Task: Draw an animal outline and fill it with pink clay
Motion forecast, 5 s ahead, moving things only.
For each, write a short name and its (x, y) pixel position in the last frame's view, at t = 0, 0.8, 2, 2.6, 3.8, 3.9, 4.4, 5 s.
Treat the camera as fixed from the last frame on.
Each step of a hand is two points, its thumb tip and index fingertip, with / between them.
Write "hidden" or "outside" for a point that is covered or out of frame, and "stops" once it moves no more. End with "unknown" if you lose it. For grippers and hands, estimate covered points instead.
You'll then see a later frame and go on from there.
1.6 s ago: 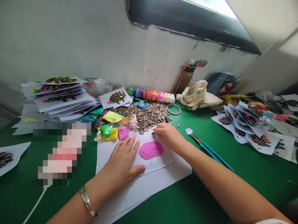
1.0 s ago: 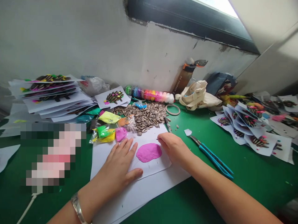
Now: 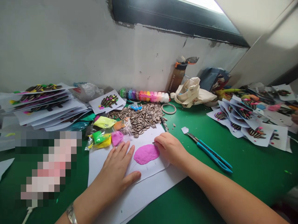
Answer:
striped sunflower seed: (154, 143) (154, 143) (146, 143) (139, 147) hidden hidden hidden (147, 142)
right hand: (158, 142)/(156, 146) (157, 143)/(155, 147) (149, 141)/(147, 146) (141, 143)/(142, 148) (135, 148)/(135, 153) (135, 149)/(135, 153) (135, 149)/(135, 154) (151, 140)/(148, 145)

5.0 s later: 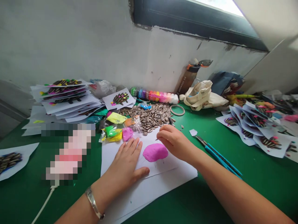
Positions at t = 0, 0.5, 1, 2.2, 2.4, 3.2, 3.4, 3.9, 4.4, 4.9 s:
striped sunflower seed: (157, 139) (160, 143) (166, 139) (167, 145) (167, 147) (170, 149) (169, 152) (170, 152) (172, 149) (175, 140)
right hand: (161, 137)/(157, 142) (164, 141)/(161, 145) (169, 140)/(167, 144) (170, 148)/(166, 148) (171, 148)/(167, 149) (173, 152)/(169, 154) (173, 153)/(171, 157) (173, 153)/(172, 157) (175, 149)/(171, 152) (178, 142)/(173, 143)

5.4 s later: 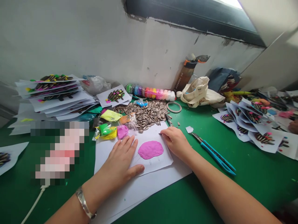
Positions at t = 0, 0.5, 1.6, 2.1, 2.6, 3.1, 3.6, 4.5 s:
right hand: (164, 135)/(160, 135) (167, 154)/(154, 155) (171, 153)/(164, 159) (171, 152)/(162, 157) (174, 152)/(162, 156) (172, 153)/(162, 156) (173, 152)/(161, 154) (174, 152)/(158, 151)

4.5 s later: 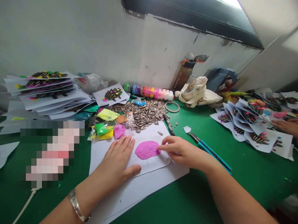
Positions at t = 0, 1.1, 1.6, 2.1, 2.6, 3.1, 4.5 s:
right hand: (171, 152)/(156, 151) (153, 152)/(150, 150) (145, 166)/(141, 151) (141, 174)/(135, 152) (141, 166)/(137, 148) (143, 160)/(139, 144) (152, 180)/(141, 158)

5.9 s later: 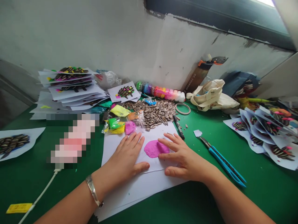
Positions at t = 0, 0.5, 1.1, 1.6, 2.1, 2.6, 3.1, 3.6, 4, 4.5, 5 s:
right hand: (165, 175)/(158, 158) (165, 171)/(158, 158) (169, 170)/(161, 158) (167, 171)/(159, 156) (157, 176)/(150, 151) (150, 173)/(145, 151) (159, 137)/(154, 129) (154, 133)/(149, 131) (152, 134)/(148, 137) stops

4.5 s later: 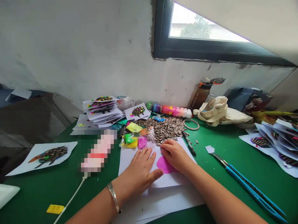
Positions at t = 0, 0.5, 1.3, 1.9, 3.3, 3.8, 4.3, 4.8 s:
pale yellow clay packet: (134, 128) (134, 128) (157, 146) (160, 162) (159, 158) (161, 162) (160, 164) (158, 170)
left hand: (162, 173)/(157, 155) (142, 141)/(142, 136) (158, 145)/(160, 146) (162, 155)/(157, 164) (164, 154)/(164, 158) (164, 157)/(167, 157) (163, 157)/(166, 157) (162, 162)/(162, 171)
right hand: (163, 149)/(159, 152) (164, 148)/(160, 152) (164, 146)/(161, 139) (159, 156)/(161, 159) (162, 153)/(161, 153) (162, 155)/(162, 157) (163, 154)/(160, 157) (164, 161)/(156, 163)

